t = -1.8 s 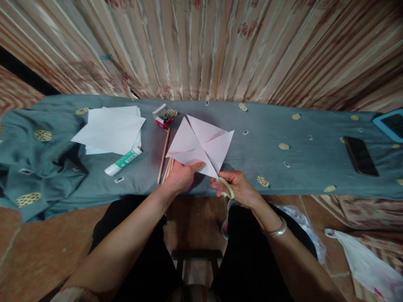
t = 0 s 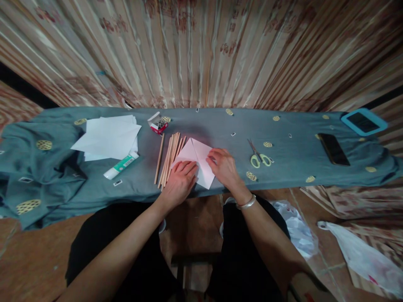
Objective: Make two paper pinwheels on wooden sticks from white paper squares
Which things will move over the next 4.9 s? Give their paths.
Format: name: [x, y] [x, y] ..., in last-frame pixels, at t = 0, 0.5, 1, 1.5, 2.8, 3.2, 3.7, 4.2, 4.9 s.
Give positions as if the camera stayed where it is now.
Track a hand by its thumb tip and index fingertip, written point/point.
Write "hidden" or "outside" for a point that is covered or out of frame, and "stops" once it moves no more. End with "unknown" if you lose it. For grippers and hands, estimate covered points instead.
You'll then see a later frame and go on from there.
white paper square with diagonal cuts: [196, 162] [196, 162] [197, 162] [197, 162] [203, 163] [209, 160] [212, 162] stops
left hand: [197, 177]/[200, 169] [197, 179]/[199, 168] [197, 180]/[198, 167] [198, 179]/[199, 168] [195, 169]/[196, 158] [206, 173]/[206, 158] [210, 175]/[212, 165] [209, 175]/[210, 165] [197, 179]/[199, 173]
right hand: [208, 159]/[206, 160] [210, 156]/[208, 159] [222, 154]/[219, 154] [217, 152]/[219, 147] unknown

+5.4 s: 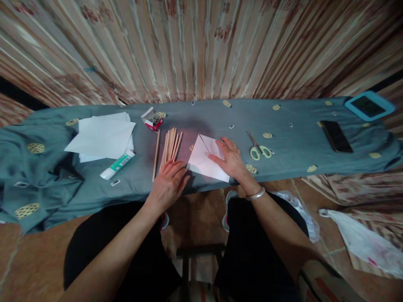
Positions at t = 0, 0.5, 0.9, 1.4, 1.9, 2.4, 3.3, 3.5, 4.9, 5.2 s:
left hand: [190, 177]/[191, 172] [208, 167]/[214, 157] [210, 167]/[214, 159] [210, 167]/[214, 159] [211, 167]/[215, 159] [210, 167]/[214, 159] [210, 168]/[214, 160] [209, 167]/[213, 160] [209, 167]/[214, 155] [202, 161]/[204, 145]
right hand: [210, 155]/[216, 142] [228, 163]/[216, 161] [226, 167]/[213, 164] [225, 167]/[214, 163] [225, 175]/[218, 174] [233, 184]/[225, 184] [207, 146]/[207, 145] [205, 144]/[206, 143] [218, 134]/[214, 133] [226, 152]/[221, 149]

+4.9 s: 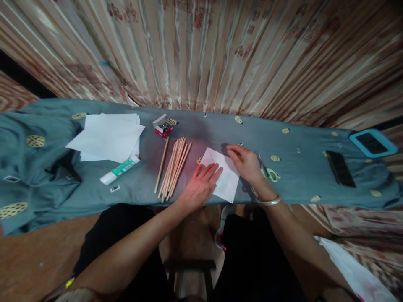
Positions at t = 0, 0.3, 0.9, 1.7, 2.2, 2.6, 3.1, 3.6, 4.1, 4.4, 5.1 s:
green and white glue stick: [120, 170] [120, 170] [120, 170] [120, 170] [122, 167] [200, 183] [249, 168] [234, 168] [230, 163] [231, 163] [227, 164]
left hand: [215, 183]/[222, 171] [209, 177]/[213, 160] [207, 200]/[212, 179] [168, 162]/[168, 149] [117, 175]/[117, 168] [194, 193]/[195, 182] [215, 185]/[214, 172] [214, 185]/[223, 179] [220, 185]/[222, 180] stops
right hand: [229, 151]/[225, 148] [236, 172]/[231, 167] [236, 182]/[231, 173] [210, 172]/[207, 162] [216, 169]/[214, 160] [208, 194]/[204, 174] [250, 166]/[244, 166] [230, 170]/[231, 166] [222, 169]/[225, 164] stops

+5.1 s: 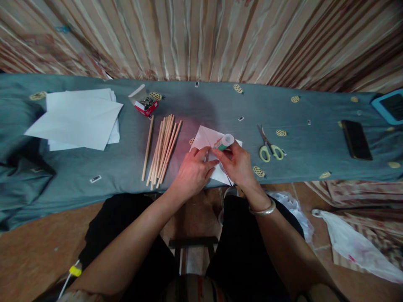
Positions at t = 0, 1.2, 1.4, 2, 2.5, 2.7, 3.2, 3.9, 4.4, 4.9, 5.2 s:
green and white glue stick: [223, 143] [223, 147] [224, 147] [226, 147] [225, 146] [226, 144] [226, 142] [244, 140] [220, 151] [215, 155] [209, 158]
left hand: [214, 167]/[218, 162] [214, 167]/[218, 163] [214, 166]/[217, 162] [214, 167]/[218, 162] [214, 167]/[218, 163] [213, 167]/[218, 163] [214, 167]/[218, 163] [210, 166]/[219, 157] [203, 164]/[205, 136] [207, 166]/[206, 142] [206, 167]/[207, 149]
right hand: [213, 150]/[216, 145] [214, 154]/[216, 148] [215, 154]/[217, 148] [216, 153]/[218, 148] [216, 152]/[220, 147] [215, 151]/[220, 147] [216, 148]/[219, 147] [240, 139]/[233, 138] [220, 154]/[217, 147] [208, 162]/[210, 151] [201, 168]/[202, 155]

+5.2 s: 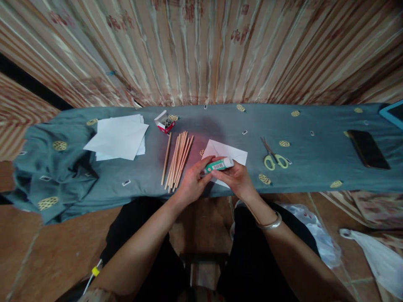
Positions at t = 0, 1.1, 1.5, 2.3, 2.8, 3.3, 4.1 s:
green and white glue stick: [218, 165] [141, 161] stops
left hand: [215, 172]/[216, 158] [223, 192]/[227, 180] [227, 186]/[227, 176] [223, 181]/[227, 174] stops
right hand: [211, 172]/[212, 162] [238, 192]/[231, 176] [236, 195]/[233, 177] [228, 171]/[228, 172] [227, 169]/[226, 168] stops

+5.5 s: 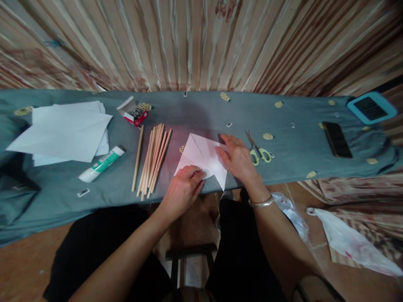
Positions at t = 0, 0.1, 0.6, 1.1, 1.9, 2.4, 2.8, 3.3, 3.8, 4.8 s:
left hand: [202, 181]/[206, 175] [200, 180]/[204, 174] [186, 175]/[195, 168] [193, 172]/[195, 166] [192, 171]/[193, 164] stops
right hand: [218, 148]/[220, 135] [219, 148]/[221, 137] [225, 168]/[225, 159] [222, 168]/[218, 158] [208, 178]/[200, 172] [208, 177]/[200, 167] [206, 176]/[198, 166] [206, 158]/[207, 162] [201, 161]/[203, 163] [203, 160]/[204, 162]

